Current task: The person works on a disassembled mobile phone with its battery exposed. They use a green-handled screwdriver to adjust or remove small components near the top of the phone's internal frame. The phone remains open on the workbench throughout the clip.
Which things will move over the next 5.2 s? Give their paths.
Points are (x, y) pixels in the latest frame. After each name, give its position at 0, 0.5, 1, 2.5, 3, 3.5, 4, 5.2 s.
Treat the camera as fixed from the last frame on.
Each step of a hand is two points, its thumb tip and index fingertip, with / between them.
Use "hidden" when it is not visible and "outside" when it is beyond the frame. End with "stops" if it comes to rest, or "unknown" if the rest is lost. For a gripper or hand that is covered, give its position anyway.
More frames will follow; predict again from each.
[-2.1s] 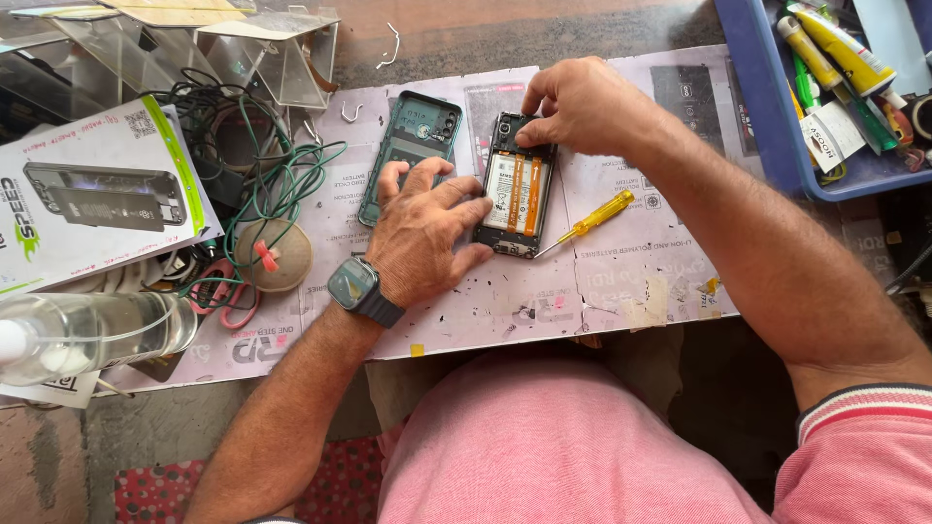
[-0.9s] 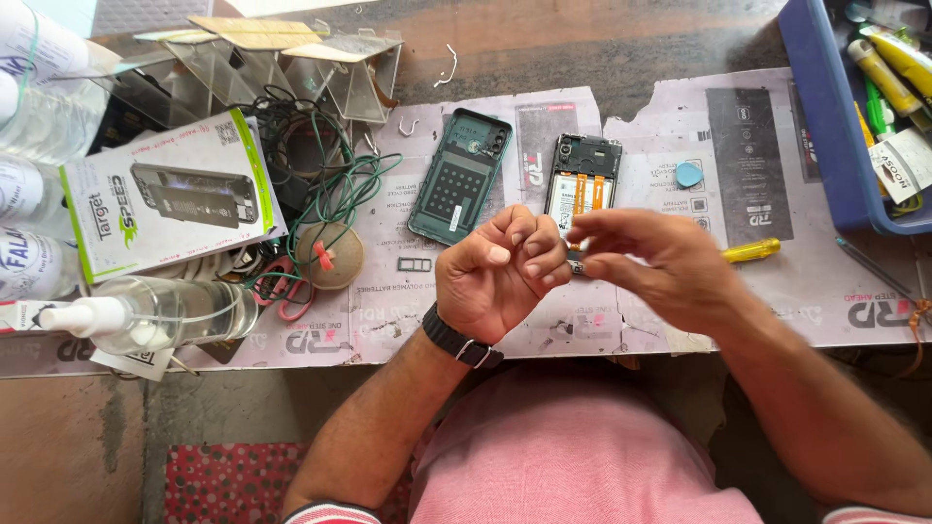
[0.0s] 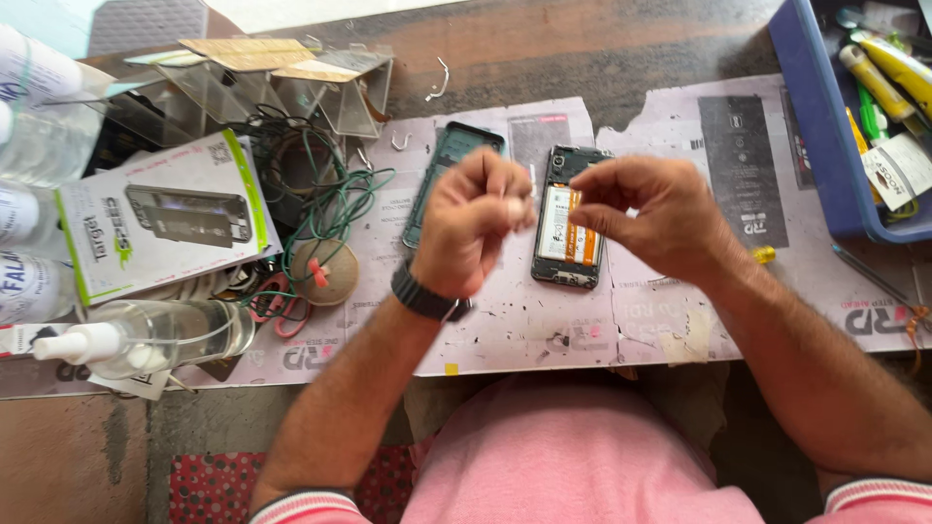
left hand: (517, 213)/(490, 201) (503, 185)/(503, 129) (528, 227)/(530, 144) (526, 286)/(547, 131) (526, 288)/(549, 133) (526, 289)/(548, 136) (525, 287)/(547, 138) (527, 284)/(551, 131)
right hand: (573, 217)/(574, 191) (599, 286)/(580, 154) (598, 265)/(583, 146) (623, 175)/(622, 160) (621, 176)/(624, 156) (623, 172)/(629, 153) (612, 172)/(620, 153) (614, 168)/(622, 154)

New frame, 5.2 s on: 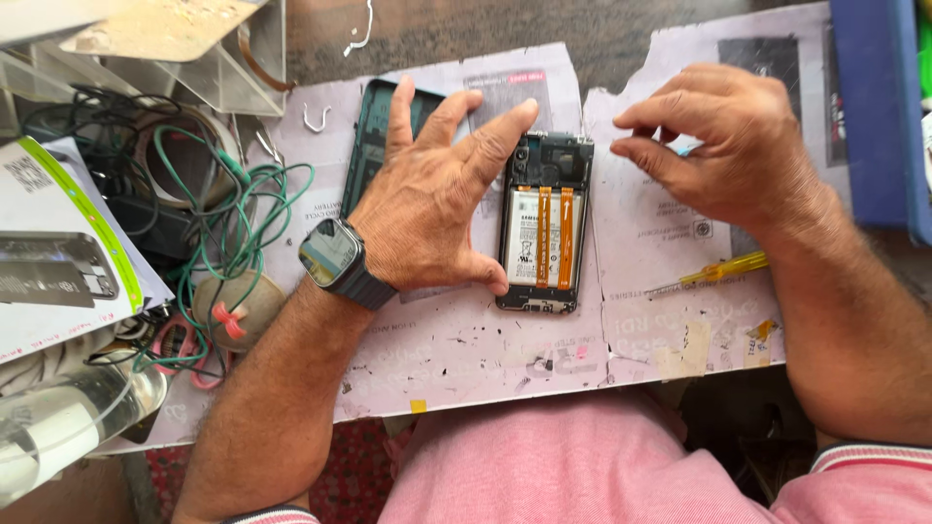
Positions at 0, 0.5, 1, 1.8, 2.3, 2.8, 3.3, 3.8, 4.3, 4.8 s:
left hand: (500, 297)/(527, 101) (504, 302)/(528, 106) (506, 303)/(533, 103) (509, 300)/(536, 105) (508, 298)/(534, 105) (517, 288)/(548, 98) (511, 285)/(542, 95) (514, 281)/(540, 93) (510, 284)/(542, 97) (511, 288)/(535, 104)
right hand: (612, 141)/(625, 122) (613, 150)/(621, 126) (614, 152)/(622, 131) (614, 157)/(621, 134) (615, 156)/(623, 132) (631, 150)/(660, 131) outside outside outside outside

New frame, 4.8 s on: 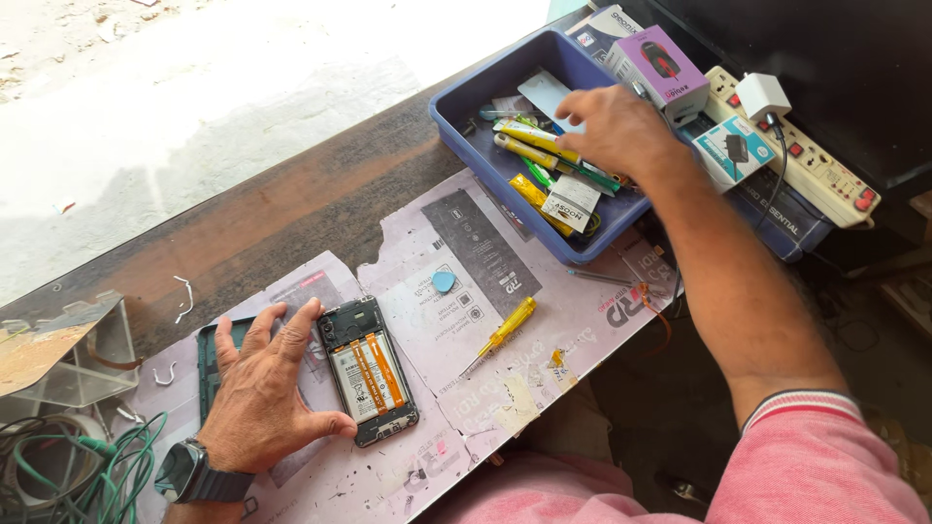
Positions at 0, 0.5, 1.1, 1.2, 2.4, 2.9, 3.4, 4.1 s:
green-handled screwdriver: (542, 175) (511, 137) (362, 262) (379, 272) (462, 269) (565, 205) (510, 267) (615, 256)
right hand: (558, 140)/(558, 112) (536, 128)/(520, 115) (355, 252)/(353, 237) (380, 287)/(377, 275) (457, 286)/(462, 267) (546, 223)/(558, 208) (516, 268)/(516, 245) (616, 259)/(625, 252)

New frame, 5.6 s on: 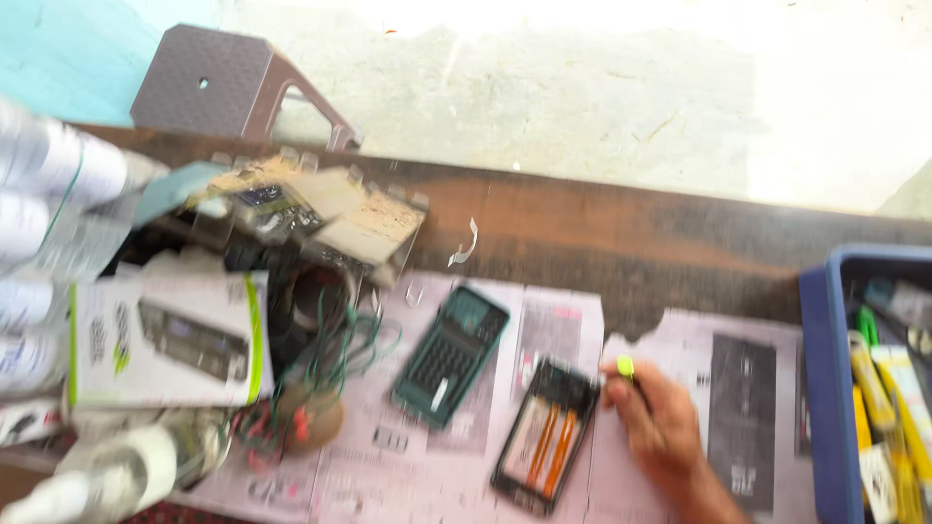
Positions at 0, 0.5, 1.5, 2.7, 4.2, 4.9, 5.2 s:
green-handled screwdriver: (628, 377) (615, 380) (651, 353) (620, 355) (570, 404) (647, 389) (648, 377)
dark green phone back cover: (450, 357) (450, 357) (450, 357) (450, 357) (459, 384) (431, 367) (431, 367)
left hand: (517, 477)/(503, 479) (523, 506)/(510, 509) outside (532, 481)/(556, 366) (481, 431)/(481, 335) (503, 495)/(545, 375) (505, 503)/(546, 374)
right hand: (614, 385)/(605, 370) (603, 386)/(593, 370) (647, 361)/(630, 362) (639, 332)/(616, 343) (556, 462)/(561, 378) (638, 397)/(641, 387) (641, 384)/(674, 352)

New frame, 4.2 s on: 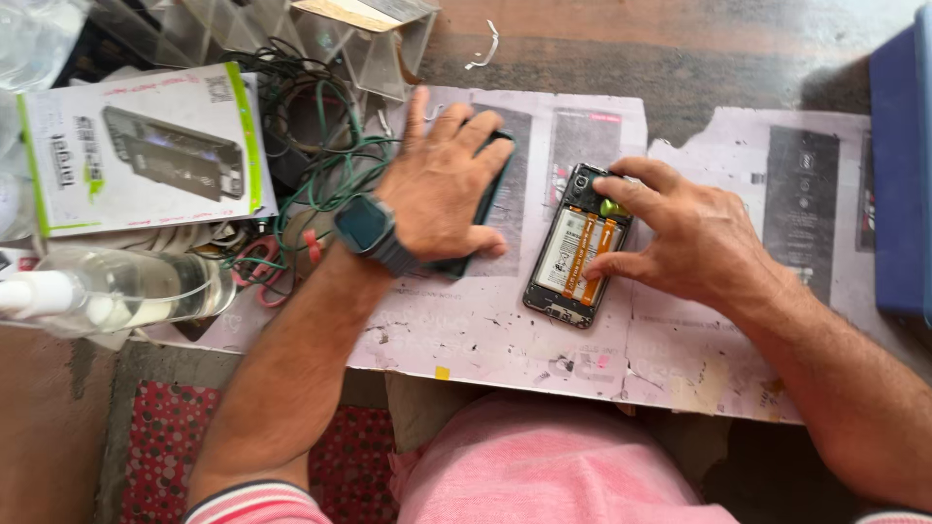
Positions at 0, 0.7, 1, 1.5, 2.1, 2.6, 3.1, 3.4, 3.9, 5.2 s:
green-handled screwdriver: (609, 211) (718, 166) (725, 146) (703, 160) (700, 164) (686, 168) (684, 169) (683, 172) (686, 168) (691, 168)
dark green phone back cover: (473, 201) (439, 186) stops
left hand: (500, 252)/(501, 140) (529, 312)/(581, 176) (532, 318)/(582, 175) stops
right hand: (589, 277)/(597, 184) (707, 176)/(708, 168) (712, 160)/(769, 103) (697, 171)/(764, 128) (696, 174)/(756, 129) (690, 186)/(731, 141) (692, 169)/(712, 148) (681, 182)/(701, 154) (685, 180)/(702, 151) (688, 179)/(705, 144)

